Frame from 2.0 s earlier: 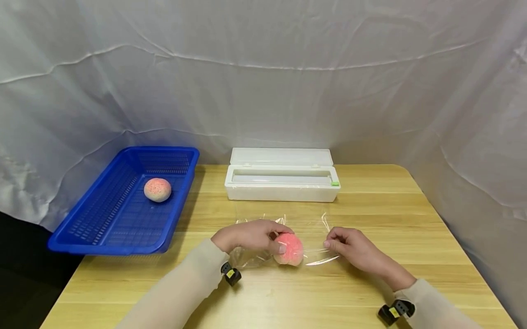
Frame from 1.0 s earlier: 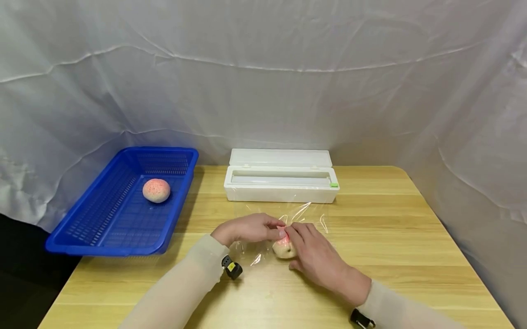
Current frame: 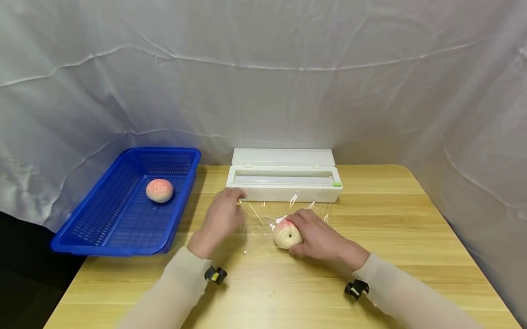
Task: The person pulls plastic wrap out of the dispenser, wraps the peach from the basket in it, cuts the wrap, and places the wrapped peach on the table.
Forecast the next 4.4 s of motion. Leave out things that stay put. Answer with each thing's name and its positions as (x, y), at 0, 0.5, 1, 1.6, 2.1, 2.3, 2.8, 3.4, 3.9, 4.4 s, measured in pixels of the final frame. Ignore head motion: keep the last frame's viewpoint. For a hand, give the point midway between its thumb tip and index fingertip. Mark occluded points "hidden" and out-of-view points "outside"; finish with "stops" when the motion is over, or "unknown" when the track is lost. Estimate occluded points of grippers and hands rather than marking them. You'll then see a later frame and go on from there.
pink and cream peach: (287, 234) (289, 232) (290, 227) (287, 221) (284, 219) (284, 218) (284, 215) (285, 212) (285, 209) (285, 206)
clear plastic wrap sheet: (278, 222) (285, 218) (285, 211) (280, 218) (278, 217) (278, 216) (273, 214) (276, 209) (284, 207) (284, 203)
left hand: (248, 205) (292, 235) (293, 229) (292, 220) (288, 213) (283, 214) (254, 215) (263, 199) (284, 211) (285, 207)
right hand: (289, 236) (289, 234) (290, 229) (293, 225) (289, 222) (289, 220) (286, 216) (287, 211) (287, 208) (290, 204)

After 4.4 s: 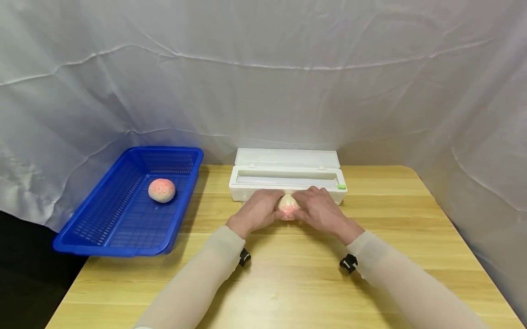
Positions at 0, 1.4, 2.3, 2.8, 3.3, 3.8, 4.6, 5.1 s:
clear plastic wrap sheet: (287, 205) (294, 211) (262, 212) stops
left hand: (288, 209) (298, 200) (298, 182) (326, 182) (344, 187) (342, 189) (339, 189) (336, 188)
right hand: (293, 205) (329, 191) (336, 186) stops

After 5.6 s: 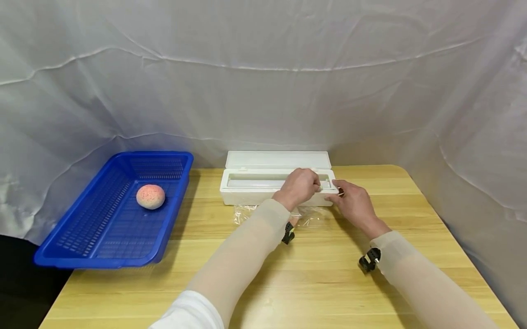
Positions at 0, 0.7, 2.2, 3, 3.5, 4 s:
left hand: (322, 189) (315, 189) (290, 188) (274, 188) (265, 187) (257, 188)

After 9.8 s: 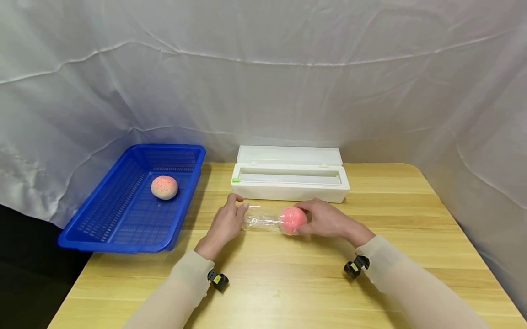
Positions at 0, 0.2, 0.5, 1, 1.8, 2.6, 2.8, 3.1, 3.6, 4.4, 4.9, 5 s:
pink and cream peach: (293, 220) (293, 220) (293, 222) (289, 228) (281, 223) (286, 233) (286, 231) (288, 226) (291, 220) (295, 221) (292, 214) (292, 214)
clear plastic wrap sheet: (279, 219) (279, 220) (279, 222) (285, 232) (283, 222) (286, 233) (285, 232) (286, 228) (286, 227) (290, 227) (291, 220) (290, 220)
left hand: (246, 201) (241, 202) (242, 198) (290, 211) (288, 220) (295, 226) (295, 223) (296, 219) (300, 213) (300, 219) (297, 210) (298, 211)
right hand: (294, 221) (294, 220) (295, 224) (291, 229) (320, 194) (309, 201) (312, 197) (312, 185) (301, 193) (300, 186) (298, 189) (294, 194)

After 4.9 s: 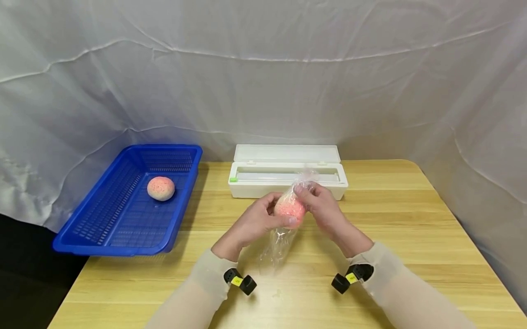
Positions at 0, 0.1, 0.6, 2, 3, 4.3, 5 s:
pink and cream peach: (290, 213) (291, 213) (294, 216) (294, 231) (297, 228) (292, 216) (289, 207)
clear plastic wrap sheet: (289, 219) (289, 219) (292, 220) (297, 222) (300, 224) (292, 213) (287, 196)
left hand: (295, 209) (296, 210) (299, 215) (296, 230) (296, 229) (296, 202) (284, 188)
right hand: (296, 188) (292, 193) (293, 193) (304, 192) (297, 209) (289, 207) (292, 197)

